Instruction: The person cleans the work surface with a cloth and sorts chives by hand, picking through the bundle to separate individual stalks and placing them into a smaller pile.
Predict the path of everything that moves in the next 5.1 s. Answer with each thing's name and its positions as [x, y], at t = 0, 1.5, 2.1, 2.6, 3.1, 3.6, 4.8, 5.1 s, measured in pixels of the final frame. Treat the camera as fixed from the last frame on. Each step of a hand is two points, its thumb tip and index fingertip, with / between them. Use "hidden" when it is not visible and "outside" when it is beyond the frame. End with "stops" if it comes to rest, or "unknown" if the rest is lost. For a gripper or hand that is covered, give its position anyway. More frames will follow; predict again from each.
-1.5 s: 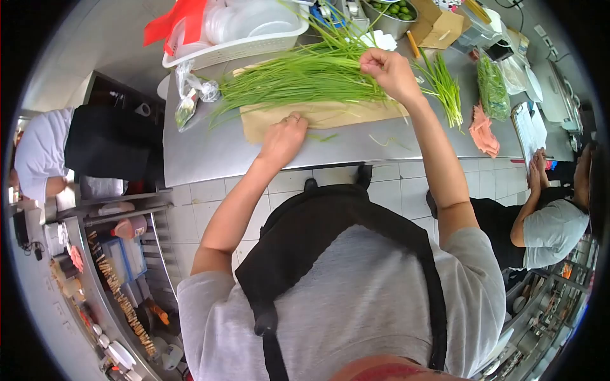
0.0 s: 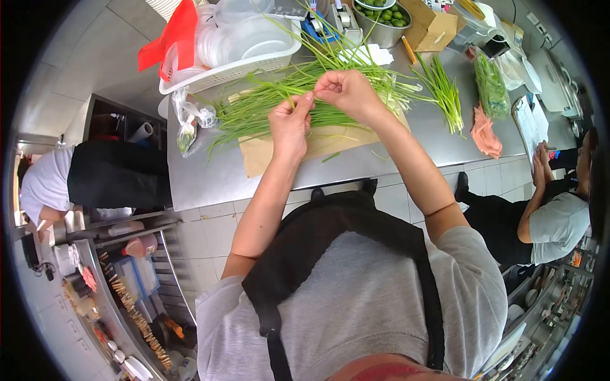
small bunch of chives: [284, 90] [280, 75] [292, 92] [281, 98] [266, 111] [228, 132] [262, 112] [285, 112]
left hand: [309, 91]/[310, 98] [299, 86]/[305, 87] [302, 104]/[304, 110] [284, 122]/[289, 128] [267, 136]/[276, 140] [238, 139]/[249, 139] [279, 122]/[291, 113] [299, 120]/[311, 114]
right hand: [318, 91]/[318, 90] [323, 104]/[324, 102] [301, 72]/[287, 58] [324, 52]/[296, 42] [286, 90]/[275, 90] [333, 36]/[322, 27] [360, 80]/[357, 76] [370, 113]/[371, 111]

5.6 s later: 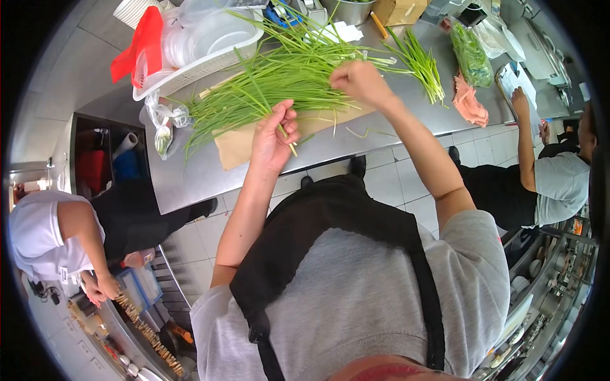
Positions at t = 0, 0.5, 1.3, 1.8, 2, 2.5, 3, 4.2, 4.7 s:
small bunch of chives: [264, 103] [270, 69] [215, 99] [263, 84] [250, 83] [241, 84] [255, 76] [211, 102] [226, 104]
left hand: [281, 105]/[289, 100] [299, 62]/[298, 60] [235, 98]/[232, 89] [291, 78]/[291, 73] [282, 73]/[283, 68] [270, 73]/[272, 69] [269, 67]/[282, 63] [230, 83]/[234, 79] [252, 91]/[256, 85]
right hand: [337, 82]/[335, 79] [314, 69]/[315, 68] [325, 92]/[325, 89] [313, 79]/[313, 78] [325, 90]/[327, 89] [316, 72]/[314, 74] [299, 82]/[300, 80] [338, 60]/[340, 59] [313, 73]/[314, 73]

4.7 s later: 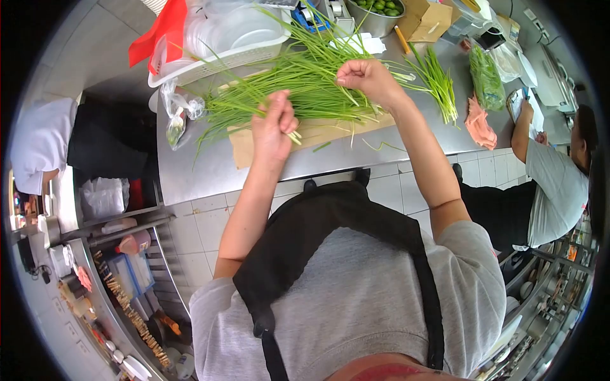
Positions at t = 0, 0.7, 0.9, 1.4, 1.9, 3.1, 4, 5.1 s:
small bunch of chives: [250, 103] [278, 79] [281, 84] [278, 95] [278, 87] [243, 92] [266, 84] [256, 87]
left hand: [278, 93]/[282, 87] [315, 75]/[319, 71] [291, 74]/[306, 67] [314, 88]/[317, 84] [303, 85]/[303, 86] [266, 78]/[267, 78] [293, 80]/[297, 78] [278, 76]/[284, 75]
right hand: [338, 82]/[339, 82] [333, 91]/[327, 90] [329, 92]/[327, 93] [327, 98]/[331, 97] [338, 84]/[339, 85] [357, 68]/[358, 67] [323, 88]/[320, 85] [336, 98]/[336, 99]

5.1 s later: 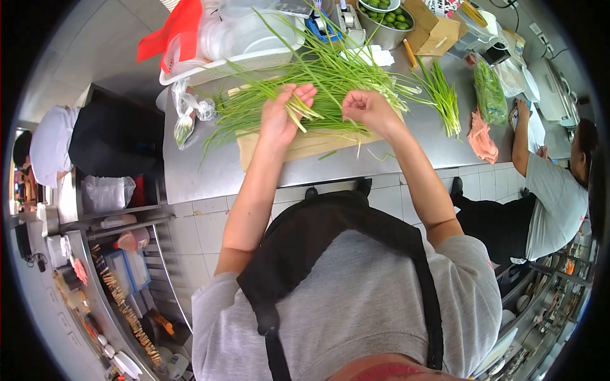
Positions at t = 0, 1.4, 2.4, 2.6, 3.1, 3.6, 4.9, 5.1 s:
small bunch of chives: [267, 92] [263, 111] [267, 122] [268, 122] [261, 125] [226, 113] [281, 81] [237, 81]
large pile of chives: [310, 103] [310, 103] [316, 100] [317, 95] [327, 105] stops
left hand: [290, 83]/[295, 83] [277, 107]/[286, 107] [288, 128]/[298, 129] [289, 129]/[299, 129] [284, 128]/[294, 127] [235, 100]/[246, 89] [317, 70]/[320, 68] [277, 66]/[278, 62]
right hand: [344, 108]/[345, 109] [348, 124]/[340, 122] [357, 99]/[357, 79] [359, 98]/[355, 76] [371, 77]/[372, 58] [378, 67]/[378, 63] [357, 80]/[358, 73] [376, 105]/[374, 102]

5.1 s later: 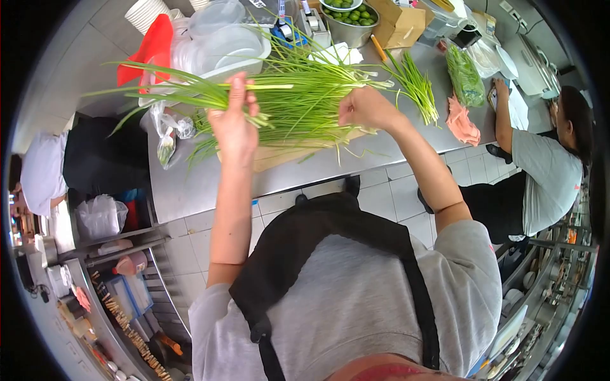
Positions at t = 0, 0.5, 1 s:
small bunch of chives: [208, 95] [187, 100] [210, 98]
left hand: [243, 77]/[245, 73] [221, 88]/[224, 80] [239, 93]/[242, 84]
right hand: [347, 103]/[345, 99] [351, 67]/[347, 65] [352, 73]/[352, 71]

